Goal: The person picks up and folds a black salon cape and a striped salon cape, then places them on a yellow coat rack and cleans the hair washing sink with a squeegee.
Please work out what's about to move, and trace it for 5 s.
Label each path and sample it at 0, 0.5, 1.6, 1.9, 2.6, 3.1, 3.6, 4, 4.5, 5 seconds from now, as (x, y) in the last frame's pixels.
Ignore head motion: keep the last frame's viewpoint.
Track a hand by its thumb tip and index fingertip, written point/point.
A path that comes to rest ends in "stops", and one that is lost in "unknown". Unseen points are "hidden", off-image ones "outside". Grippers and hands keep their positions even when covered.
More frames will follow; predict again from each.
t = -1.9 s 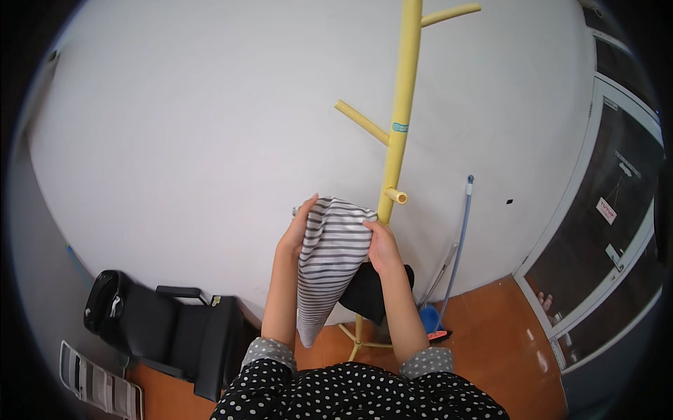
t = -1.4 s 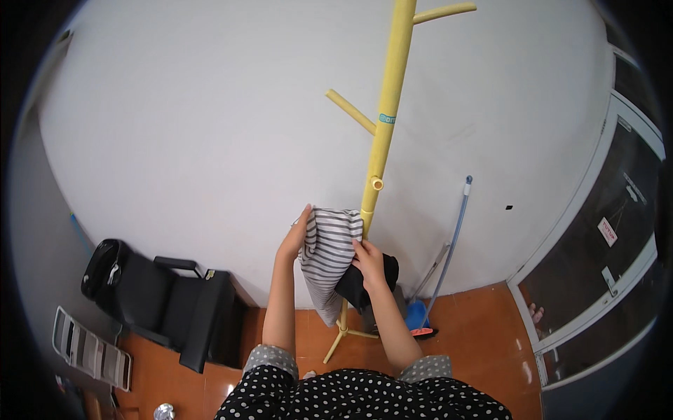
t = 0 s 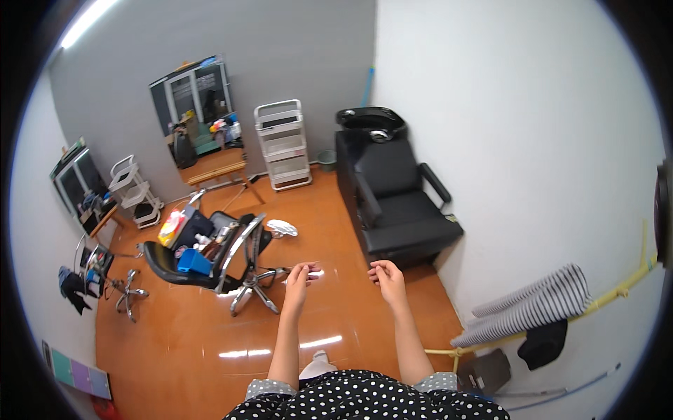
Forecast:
black cloth: (353, 149) (353, 149) (353, 149) (353, 149) (353, 149) (353, 149) (353, 149) (357, 149) (357, 141) (362, 122)
left hand: (306, 267)/(314, 265) (240, 240)/(248, 239) (278, 160)/(282, 161) (288, 134)/(293, 136) (327, 117)/(331, 119) (347, 118)/(350, 120) (354, 144)/(352, 149) (353, 148)/(348, 153) (357, 137)/(357, 140) (367, 117)/(371, 117)
right hand: (378, 266)/(372, 264) (306, 229)/(302, 230) (336, 149)/(332, 151) (343, 132)/(339, 134) (373, 128)/(370, 128) (377, 125)/(375, 126) (368, 144)/(372, 147) (366, 142)/(373, 146) (365, 137)/(368, 143) (374, 119)/(373, 121)

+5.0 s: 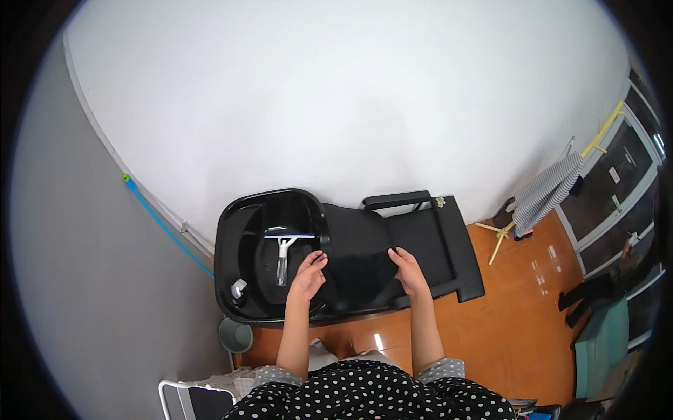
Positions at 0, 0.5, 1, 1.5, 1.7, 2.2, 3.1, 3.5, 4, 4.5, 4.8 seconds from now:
black cloth: (357, 276) (438, 275) (489, 355) (494, 407) (483, 407) (468, 395) (482, 358) (492, 352) (491, 326) (480, 331) (468, 324)
left hand: (323, 260)/(321, 253) (391, 244)/(387, 237) (484, 326)/(480, 332) (509, 361)/(503, 369) (503, 365)/(498, 369) (490, 345)/(495, 338) (500, 352)/(523, 333) (523, 349)/(522, 329) (494, 286)/(487, 269) (435, 271)/(438, 273) (422, 268)/(438, 279)
right hand: (391, 251)/(387, 254) (495, 273)/(490, 270) (539, 363)/(534, 360) outside outside outside (515, 338)/(523, 346) (484, 366)/(500, 346) (518, 347)/(519, 342) (546, 324)/(537, 321) (543, 299)/(526, 297)

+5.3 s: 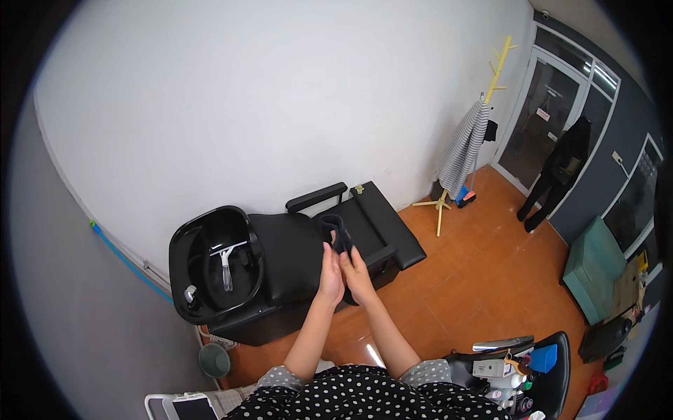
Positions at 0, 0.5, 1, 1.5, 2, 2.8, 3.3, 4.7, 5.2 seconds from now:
black cloth: (338, 239) (309, 236) (272, 246) (247, 262) (214, 292) (208, 306) (189, 316) (184, 330) (185, 310)
white and blue spray squeegee: (225, 259) (225, 259) (225, 259) (225, 259) (225, 259) (236, 263) (215, 254) (191, 256) (201, 231)
left hand: (323, 243)/(345, 232) (296, 260)/(318, 260) (249, 256)/(271, 241) (236, 270)/(244, 260) (208, 303)/(212, 292) (206, 318)/(205, 310) (193, 328)/(186, 322) (186, 341)/(182, 336) (185, 321)/(182, 315)
right hand: (346, 249)/(342, 239) (313, 241)/(308, 241) (285, 233)/(280, 236) (262, 248)/(264, 247) (222, 275)/(223, 278) (231, 259)/(234, 265) (211, 248)/(218, 261) (187, 253)/(195, 259) (199, 226)/(204, 236)

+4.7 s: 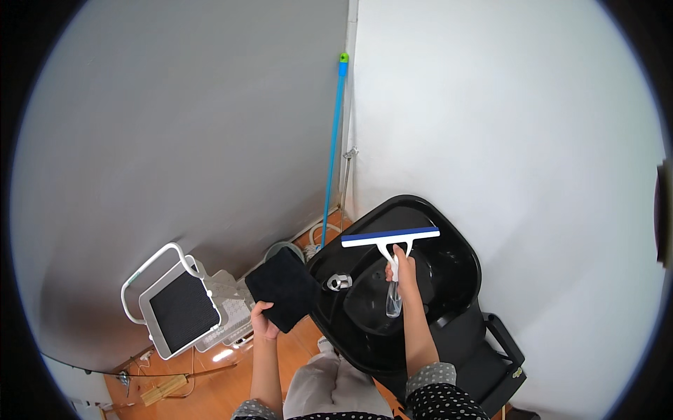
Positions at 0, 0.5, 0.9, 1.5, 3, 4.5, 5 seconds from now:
black cloth: (284, 289) (312, 280) (323, 278) (267, 306) hidden (420, 211) (403, 222)
white and blue spray squeegee: (394, 258) (436, 258) (455, 263) (370, 281) (361, 296) (345, 203) (344, 200)
left hand: (269, 304)/(274, 285) (296, 293)/(304, 276) (305, 290)/(314, 274) (257, 324)/(258, 303) (386, 342)/(382, 323) (349, 236)/(350, 231) (348, 237)/(349, 232)
right hand: (396, 248)/(392, 264) (441, 249)/(431, 265) (462, 255)/(450, 271) (371, 268)/(369, 284) (362, 296)/(374, 283) (410, 225)/(424, 212) (401, 230)/(394, 213)

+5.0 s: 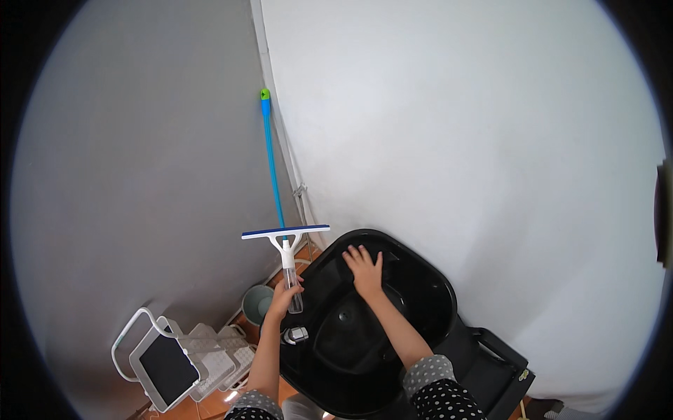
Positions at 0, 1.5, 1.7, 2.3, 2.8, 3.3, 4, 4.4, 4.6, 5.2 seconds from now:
black cloth: (357, 260) (377, 259) (370, 259) (323, 277) (373, 256) (315, 300) (308, 317) (321, 282) (337, 267) (358, 239)
white and blue spray squeegee: (287, 252) (295, 254) (284, 256) (264, 272) (255, 286) (255, 309) (253, 307) (254, 288) (263, 279) (284, 258)
left hand: (300, 288)/(300, 281) (304, 294)/(301, 285) (300, 294)/(298, 285) (286, 307)/(285, 299) (281, 320)/(278, 311) (281, 343)/(276, 335) (277, 337)/(277, 332) (281, 321)/(280, 315) (289, 312)/(288, 306) (306, 293)/(307, 289)
right hand: (358, 269)/(346, 252) (375, 269)/(374, 246) (366, 271)/(369, 247) (333, 294)/(319, 270) (366, 266)/(370, 243) (315, 306)/(310, 289) (312, 324)/(303, 308) (319, 291)/(320, 271) (333, 274)/(338, 254) (355, 252)/(362, 232)

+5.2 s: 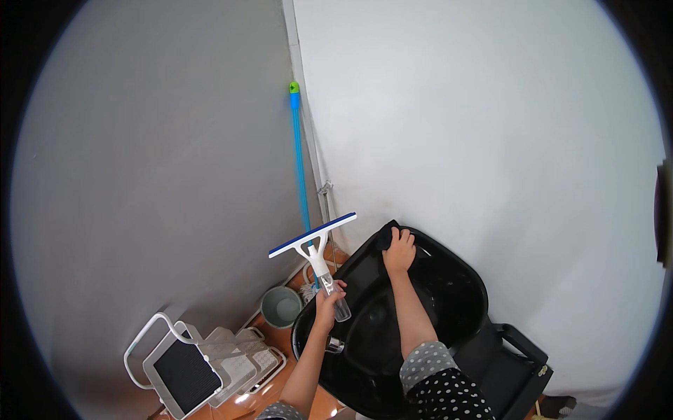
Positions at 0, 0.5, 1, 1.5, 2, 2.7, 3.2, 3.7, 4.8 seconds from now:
black cloth: (389, 237) (350, 266) (313, 309) (310, 323) (338, 321) (300, 331) (330, 367) (298, 345) (329, 367)
white and blue spray squeegee: (317, 257) (254, 308) (253, 340) (257, 341) (255, 341) (242, 355) (249, 352) stops
left hand: (341, 294)/(341, 289) (289, 337)/(288, 333) (287, 365)/(286, 362) (293, 366)/(292, 363) (289, 366)/(289, 362) (281, 377)/(281, 372) (285, 376)/(285, 371) stops
right hand: (386, 251)/(394, 230) (346, 277)/(359, 257) (318, 319)/(316, 299) (315, 329)/(305, 321) (339, 321)/(341, 306) (299, 308)/(311, 306) (318, 361)/(324, 358) (287, 347)/(291, 326) (328, 371)/(322, 353)

